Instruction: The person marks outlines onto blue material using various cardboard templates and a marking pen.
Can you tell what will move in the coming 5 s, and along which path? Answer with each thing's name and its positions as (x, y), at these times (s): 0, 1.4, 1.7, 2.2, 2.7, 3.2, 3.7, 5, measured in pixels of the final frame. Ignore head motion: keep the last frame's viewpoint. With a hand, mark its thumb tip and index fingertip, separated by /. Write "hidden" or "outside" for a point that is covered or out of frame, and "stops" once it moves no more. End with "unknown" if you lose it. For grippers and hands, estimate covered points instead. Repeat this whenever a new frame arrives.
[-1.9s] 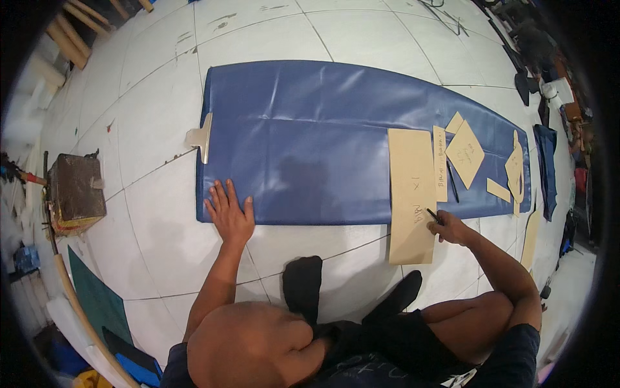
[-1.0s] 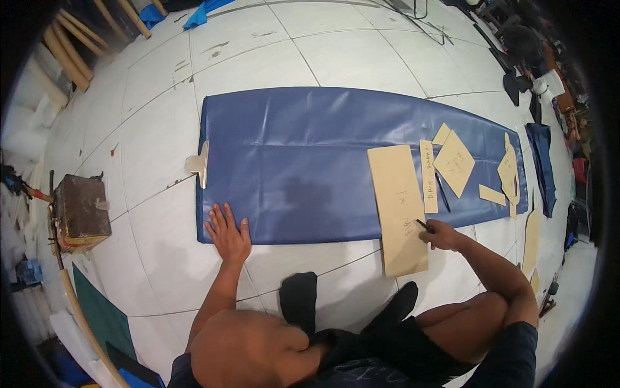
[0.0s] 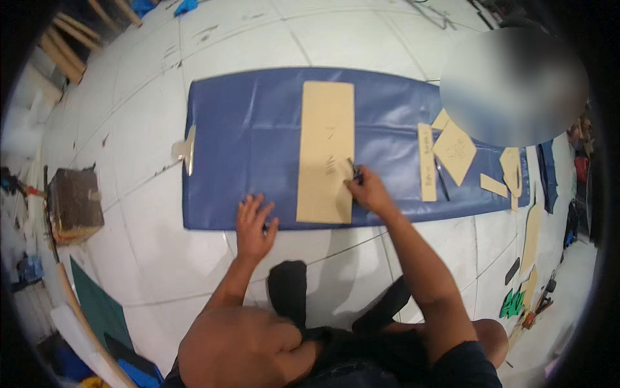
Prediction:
wide rectangular cardboard template: (325, 152) (315, 156) (309, 156) (316, 156) stops
black marking pen: (354, 170) (340, 202) (338, 198) (347, 197) (346, 198) (365, 184) (378, 178) (348, 203)
left hand: (271, 219)/(264, 202) (294, 232)/(292, 221) (285, 222)/(284, 207) (294, 216)/(293, 197) (292, 217)/(291, 195) (288, 217)/(287, 195) (284, 218)/(283, 196) (289, 216)/(290, 198)
right hand: (346, 183)/(352, 172) (337, 211)/(342, 198) (334, 210)/(335, 192) (342, 209)/(346, 186) (340, 212)/(345, 188) (358, 191)/(362, 185) (370, 183)/(376, 185) (343, 217)/(350, 202)

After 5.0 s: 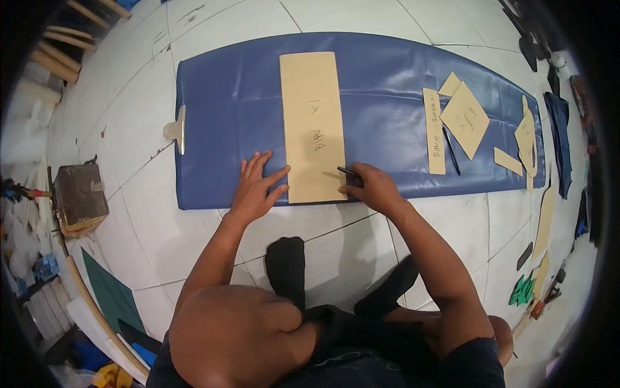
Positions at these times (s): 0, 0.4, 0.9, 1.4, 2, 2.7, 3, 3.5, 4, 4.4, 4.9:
wide rectangular cardboard template: (314, 127) (314, 126) (315, 124) (315, 124) (312, 125) (297, 126) (293, 125) (309, 127) (314, 127) stops
black marking pen: (349, 174) (354, 174) (355, 180) (351, 183) (347, 171) (347, 206) (341, 201) (353, 203) (362, 205) (361, 206) (357, 207)
left hand: (285, 188)/(286, 169) (285, 181)/(289, 167) (291, 192)/(289, 169) (294, 197)/(291, 174) (289, 198)/(285, 172) (271, 197)/(270, 172) (269, 199)/(268, 171) (284, 201)/(280, 175) (291, 201)/(287, 177) stops
right hand: (344, 189)/(352, 172) (347, 190)/(355, 177) (350, 190)/(355, 174) (349, 191)/(348, 179) (345, 186)/(352, 172) (336, 198)/(328, 214) (333, 198)/(330, 215) (340, 200)/(340, 215) (347, 200)/(346, 214) (349, 204)/(357, 209) (347, 206)/(353, 196)

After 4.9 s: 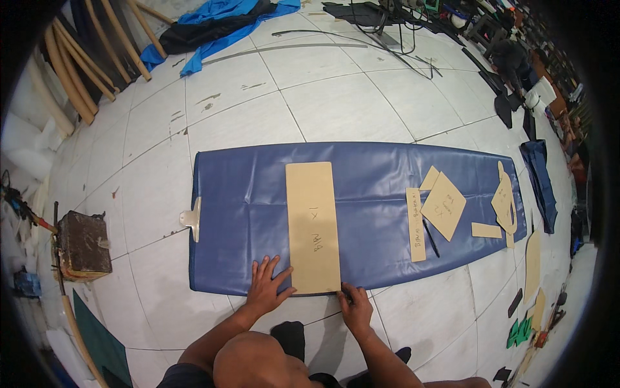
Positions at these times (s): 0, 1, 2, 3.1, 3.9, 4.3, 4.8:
wide rectangular cardboard template: (314, 227) (314, 227) (315, 228) (485, 214) (467, 220) stops
narrow cardboard strip template: (416, 225) (416, 225) (416, 225) (416, 225) (408, 220) (397, 172) (294, 151)
black marking pen: (349, 295) (345, 296) (344, 295) (498, 251) (424, 242) (446, 187) (336, 138)
left hand: (294, 290)/(290, 269) (291, 285)/(290, 267) (261, 271)/(257, 257) (214, 266)/(195, 249) (216, 275)/(195, 254) (243, 225)/(235, 205) (298, 201)/(290, 176)
right hand: (340, 295)/(345, 286) (342, 299)/(344, 282) (345, 298)/(343, 283) (480, 252)/(482, 249) (411, 252)/(421, 249) (431, 190)/(430, 183) (327, 148)/(328, 144)

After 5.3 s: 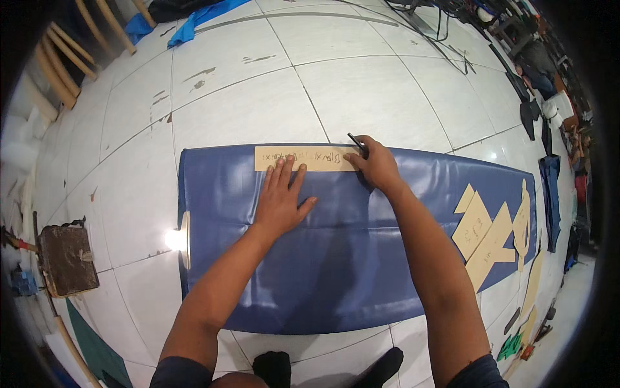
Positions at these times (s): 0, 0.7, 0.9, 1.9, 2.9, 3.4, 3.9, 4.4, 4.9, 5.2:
black marking pen: (357, 145) (380, 158) (376, 148) (378, 142) (380, 143) (381, 142) (383, 142) (383, 141) (379, 141) (377, 143)
left hand: (314, 197)/(303, 164) (312, 201)/(303, 167) (311, 202)/(301, 168) (308, 202)/(303, 170) (308, 202)/(304, 170) (310, 201)/(301, 166) (314, 201)/(303, 165) (316, 201)/(307, 166) (336, 200)/(331, 166) (338, 199)/(331, 166)
right hand: (350, 154)/(358, 143) (368, 160)/(377, 151) (362, 156)/(378, 156) stops

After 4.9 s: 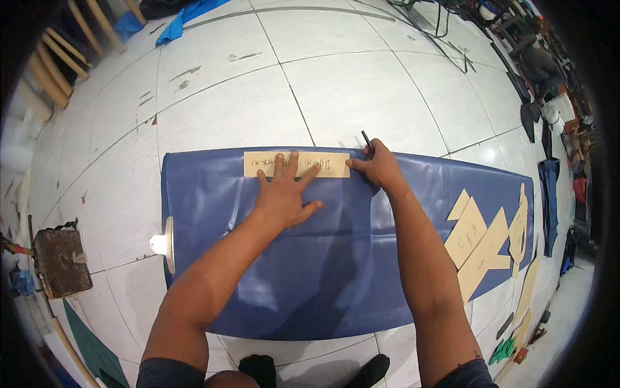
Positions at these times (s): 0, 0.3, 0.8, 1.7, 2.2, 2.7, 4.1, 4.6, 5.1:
narrow cardboard strip template: (296, 164) (296, 164) (296, 164) (295, 164) (305, 163) stops
black marking pen: (368, 143) (365, 144) (375, 167) (371, 167) (268, 149) (262, 156) (265, 149) (278, 135) (277, 141)
right hand: (348, 163)/(368, 156) (348, 162)/(366, 157) (362, 164)/(361, 168) (360, 169)/(362, 168) (259, 164)/(262, 156) (253, 167)/(256, 162) (251, 159)/(257, 154) (264, 141)/(268, 136) (265, 148)/(270, 142)

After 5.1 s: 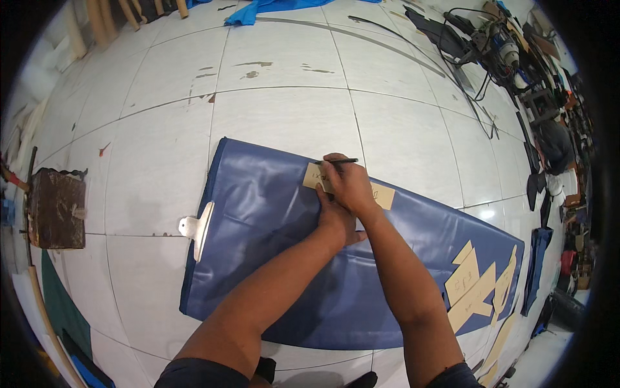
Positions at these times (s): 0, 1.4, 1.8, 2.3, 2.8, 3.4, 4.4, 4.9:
narrow cardboard strip template: (349, 186) (347, 186) (348, 187) (347, 186) (346, 186) (345, 186) (328, 202) (226, 267)
black marking pen: (337, 161) (408, 188) (419, 194) (410, 191) (404, 188) (376, 180) (423, 272) (438, 340)
right hand: (326, 164)/(329, 160) (396, 185)/(396, 185) (406, 189)/(407, 188) (402, 188)/(402, 188) (391, 185)/(392, 184) (365, 179)/(368, 178) (412, 270)/(412, 266) (432, 341)/(433, 333)

